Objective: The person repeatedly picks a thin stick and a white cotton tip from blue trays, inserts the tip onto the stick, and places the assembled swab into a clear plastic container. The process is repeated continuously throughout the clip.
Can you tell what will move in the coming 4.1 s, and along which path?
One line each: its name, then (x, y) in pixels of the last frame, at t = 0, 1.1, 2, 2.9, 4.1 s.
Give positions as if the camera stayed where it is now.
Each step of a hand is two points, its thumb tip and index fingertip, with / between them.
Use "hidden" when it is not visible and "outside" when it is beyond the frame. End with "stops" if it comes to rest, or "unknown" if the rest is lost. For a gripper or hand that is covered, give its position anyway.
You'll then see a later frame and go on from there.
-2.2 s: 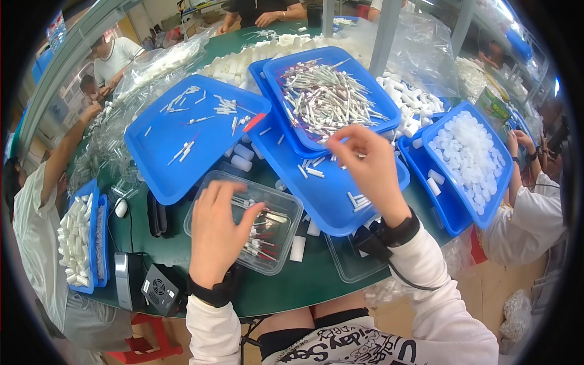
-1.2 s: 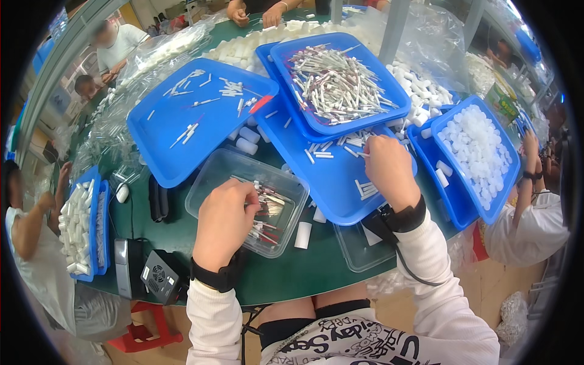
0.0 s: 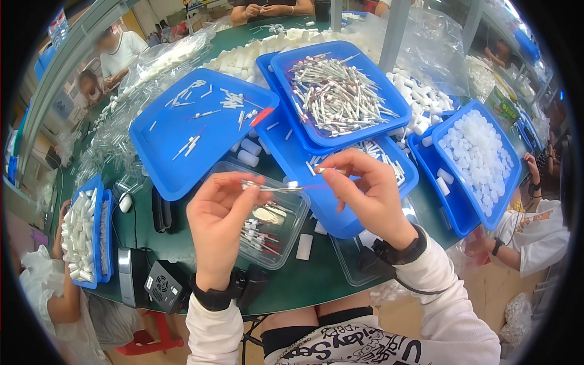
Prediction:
thin wired stick with white collar: (272, 188) (287, 196) (290, 213) hidden hidden
small white tube tip: (323, 170) (310, 194) (304, 207) hidden hidden
left hand: (251, 189)/(248, 177) (286, 205)/(276, 181) (282, 215)/(289, 204) (259, 211)/(247, 187) (234, 186)/(244, 172)
right hand: (327, 177)/(321, 170) (311, 197)/(310, 191) (308, 209)/(313, 202) (355, 127)/(354, 131) (310, 216)/(298, 210)

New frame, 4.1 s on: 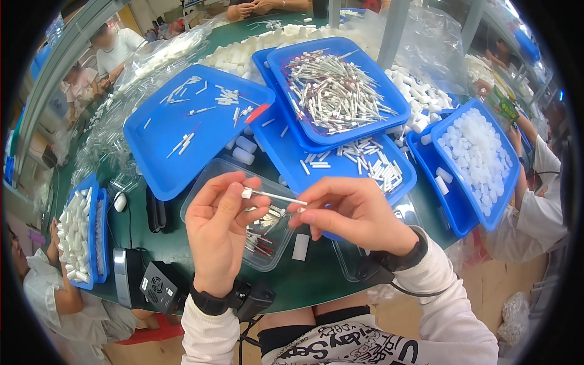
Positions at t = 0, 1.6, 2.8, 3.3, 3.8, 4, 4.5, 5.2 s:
thin wired stick with white collar: (266, 195) (267, 192) (290, 198) (291, 205) (293, 203) (307, 172) hidden hidden
small white tube tip: (302, 210) (301, 193) (301, 198) (301, 202) (310, 197) (318, 172) hidden hidden
thin wired stick with white collar: hidden hidden hidden hidden hidden hidden (256, 223) (236, 178)
left hand: (229, 186)/(239, 171) (238, 185)/(240, 177) (280, 207)/(280, 196) (276, 210)/(283, 201) (274, 210)/(279, 199) (284, 206)/(272, 178) (258, 229)/(257, 220) (238, 193)/(237, 189)
right hand: (307, 217)/(294, 210) (307, 201)/(300, 188) (310, 203)/(312, 193) (313, 201)/(314, 197) (304, 211)/(308, 200) (326, 179)/(325, 168) (367, 160)/(366, 157) (329, 180)/(327, 174)

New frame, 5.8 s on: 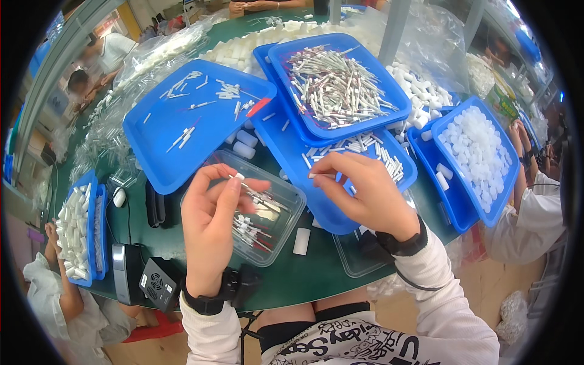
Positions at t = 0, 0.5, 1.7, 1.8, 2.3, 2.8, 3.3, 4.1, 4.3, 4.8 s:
thin wired stick with white collar: (245, 183) (265, 188) (332, 137) hidden hidden hidden hidden hidden hidden hidden
small white tube tip: (313, 175) (304, 201) hidden hidden hidden hidden hidden hidden hidden hidden
thin wired stick with white collar: hidden hidden hidden hidden hidden (253, 189) (281, 193) (279, 191) (290, 189) (289, 202)
left hand: (234, 180)/(237, 174) (238, 181)/(245, 173) (245, 191)/(237, 179) (248, 205)/(243, 191) (248, 222)/(250, 216) (246, 187)/(251, 182) (244, 189)/(241, 175) (257, 192)/(252, 183) (292, 210)/(288, 186) (282, 208)/(285, 197)
right hand: (319, 182)/(317, 174) (312, 205)/(295, 196) (339, 155)/(338, 135) (356, 132)/(358, 112) (368, 169)/(376, 158) (368, 158)/(371, 155) (318, 202)/(323, 207) (313, 200)/(294, 185) (312, 192)/(308, 180) (309, 201)/(311, 193)

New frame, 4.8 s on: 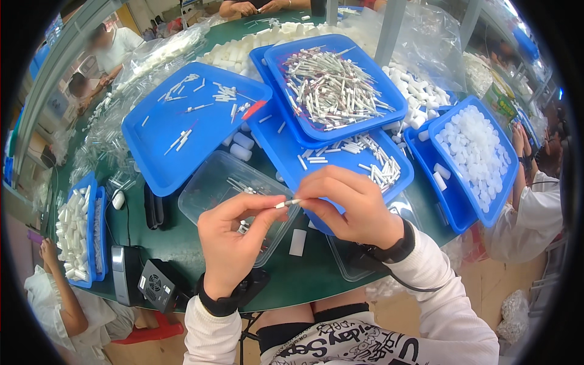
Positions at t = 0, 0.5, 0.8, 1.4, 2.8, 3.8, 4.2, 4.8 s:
thin wired stick with white collar: hidden hidden hidden hidden (261, 185) (284, 200) (289, 209) hidden
small white tube tip: hidden hidden hidden (367, 170) (300, 191) (298, 195) (300, 205) hidden
left hand: (277, 210)/(279, 199) (280, 213)/(283, 201) (247, 200)/(237, 180) (243, 228)/(242, 222) (225, 180)/(236, 166) (277, 205)/(276, 195) (283, 215)/(282, 198) (244, 228)/(242, 217)
right hand: (304, 203)/(305, 195) (301, 211)/(298, 194) (333, 175)/(328, 155) (375, 176)/(377, 167) (306, 199)/(295, 185) (306, 196)/(306, 191) (298, 210)/(297, 189) (355, 146)/(355, 130)

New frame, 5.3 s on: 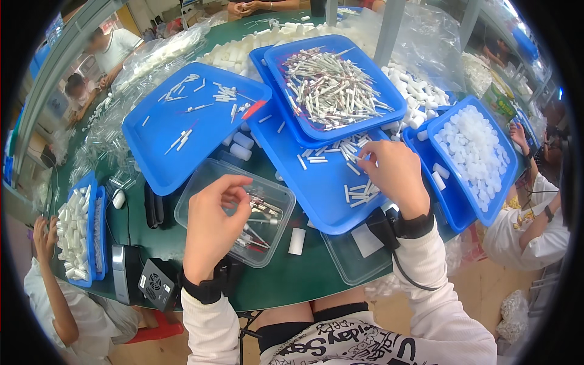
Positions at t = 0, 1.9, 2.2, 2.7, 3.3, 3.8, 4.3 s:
small white tube tip: hidden (303, 195) (299, 206) (299, 211) (301, 195) hidden hidden
left hand: (250, 200)/(248, 187) (275, 206)/(276, 195) (283, 211)/(280, 203) (283, 216)/(276, 198) (282, 204)/(277, 192) (239, 215)/(226, 197) (234, 228)/(234, 215)
right hand: (365, 162)/(365, 157) (314, 194)/(310, 189) (304, 210)/(306, 200) (314, 212)/(306, 201) (304, 201)/(306, 192) (336, 114)/(338, 100) (336, 160)/(339, 148)

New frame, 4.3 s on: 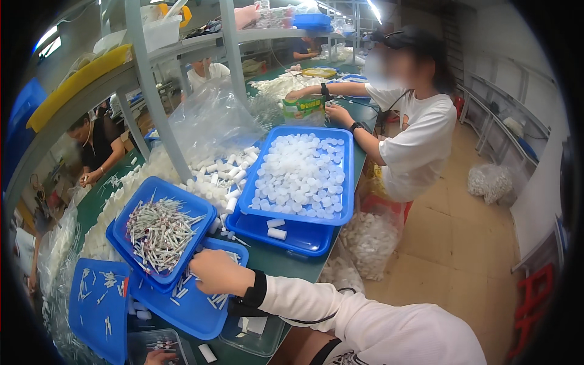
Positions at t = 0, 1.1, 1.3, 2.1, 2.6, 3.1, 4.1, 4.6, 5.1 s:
thin wired stick with white collar: hidden hidden hidden (167, 327) (172, 330) (182, 334) hidden hidden hidden
small white tube tip: hidden hidden hidden (181, 311) (178, 320) (186, 330) hidden hidden hidden
thin wired stick with white collar: hidden hidden hidden hidden hidden hidden hidden (152, 330) (177, 330)
small white tube tip: hidden hidden hidden hidden hidden hidden (210, 278) (180, 315) (179, 323)
left hand: (179, 363)/(172, 355) (150, 338)/(148, 330) (149, 337)/(145, 331) (158, 337)/(153, 334) (172, 336)/(165, 333) (185, 338)/(179, 336) (171, 346)/(166, 344) (152, 333)/(152, 331) (177, 334)/(173, 329)
right hand: (201, 280)/(197, 270) (203, 279)/(195, 273) (198, 286)/(192, 282) (179, 318)/(175, 316) (184, 321)/(181, 317) (189, 332)/(171, 324) (216, 272)/(215, 269) (188, 311)/(182, 307) (185, 320)/(180, 315)

